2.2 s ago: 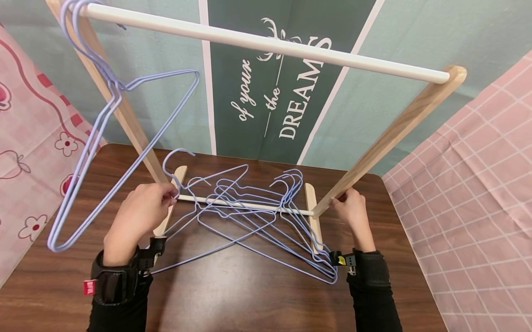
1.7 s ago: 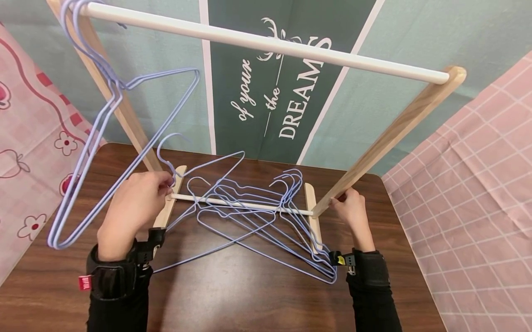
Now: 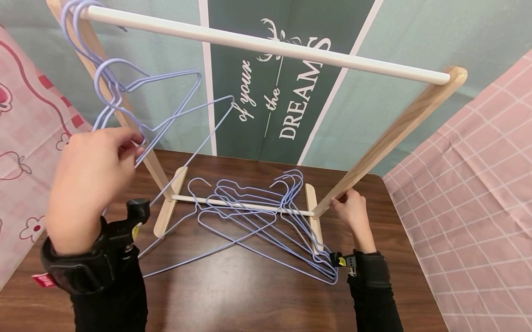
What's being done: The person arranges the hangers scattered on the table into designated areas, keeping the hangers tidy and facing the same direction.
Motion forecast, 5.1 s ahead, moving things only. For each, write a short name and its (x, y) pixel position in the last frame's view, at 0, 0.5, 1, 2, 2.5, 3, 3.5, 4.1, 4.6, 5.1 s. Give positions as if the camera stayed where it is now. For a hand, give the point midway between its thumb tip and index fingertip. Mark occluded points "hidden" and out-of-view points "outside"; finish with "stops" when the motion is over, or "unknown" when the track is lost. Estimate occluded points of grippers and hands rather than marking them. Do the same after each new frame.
light blue wire hanger: (160, 144) (150, 132) (144, 121) (135, 110) (139, 116) (140, 117) (138, 119) (136, 116) (135, 123) (135, 123)
left hand: (135, 142) (127, 129) (118, 113) (114, 95) (123, 101) (126, 103) (127, 100) (118, 105) (135, 116) (163, 135)

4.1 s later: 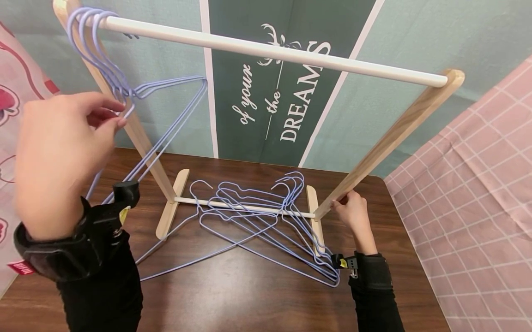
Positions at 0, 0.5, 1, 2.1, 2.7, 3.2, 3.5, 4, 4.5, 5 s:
left hand: (122, 111) (138, 122) (165, 140) (202, 189) (195, 208) (191, 217) (189, 218) (191, 220) stops

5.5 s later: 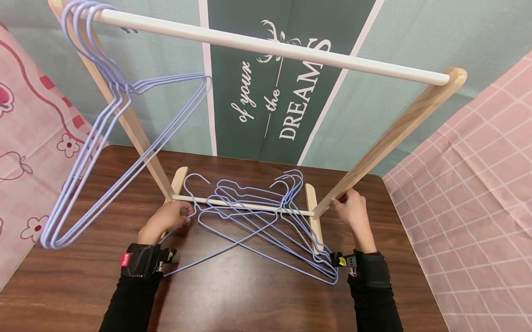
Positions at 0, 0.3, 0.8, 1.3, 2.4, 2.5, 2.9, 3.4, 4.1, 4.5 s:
light blue wire hanger: (205, 230) (205, 230) (205, 228) (204, 221) (197, 201) (196, 200) (191, 191) (182, 179) (172, 161) (166, 152)
left hand: (190, 220) (191, 220) (192, 218) (192, 214) (186, 198) (185, 196) (180, 187) (171, 176) (158, 156) (147, 148)

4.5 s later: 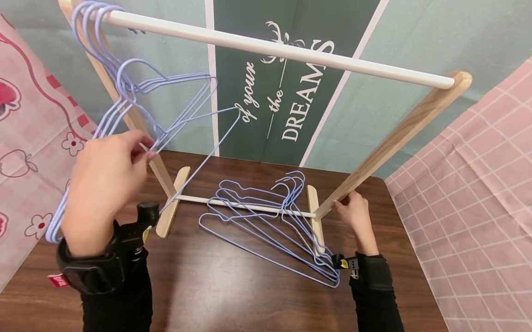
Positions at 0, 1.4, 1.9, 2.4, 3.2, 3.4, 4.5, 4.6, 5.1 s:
light blue wire hanger: (170, 150) hidden (145, 116) (144, 123) (145, 131) (150, 128) stops

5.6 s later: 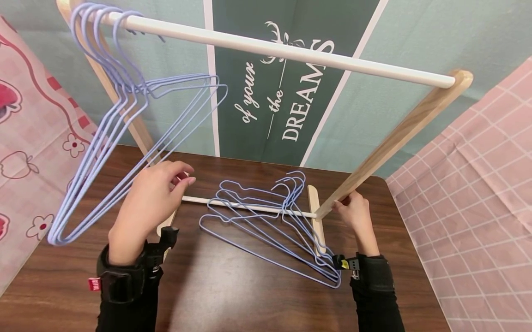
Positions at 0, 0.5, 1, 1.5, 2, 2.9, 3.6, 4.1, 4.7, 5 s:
left hand: (194, 177) (194, 194) (178, 202) (165, 189) (163, 179) stops
right hand: (345, 201) (344, 201) (344, 201) (345, 201) (345, 201) (344, 201) (344, 201) (345, 200) (344, 207) (342, 213)

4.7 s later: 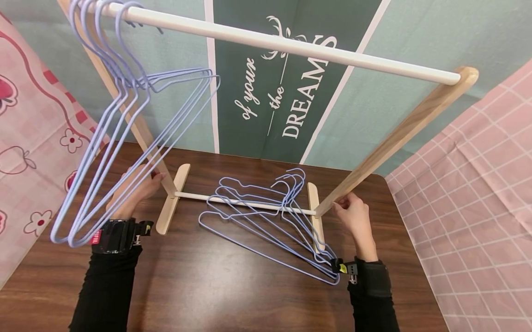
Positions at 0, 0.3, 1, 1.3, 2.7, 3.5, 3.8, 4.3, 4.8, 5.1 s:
right hand: (344, 204) (342, 210) (306, 220) (300, 220) (293, 226) (293, 228) (295, 230) (303, 235) stops

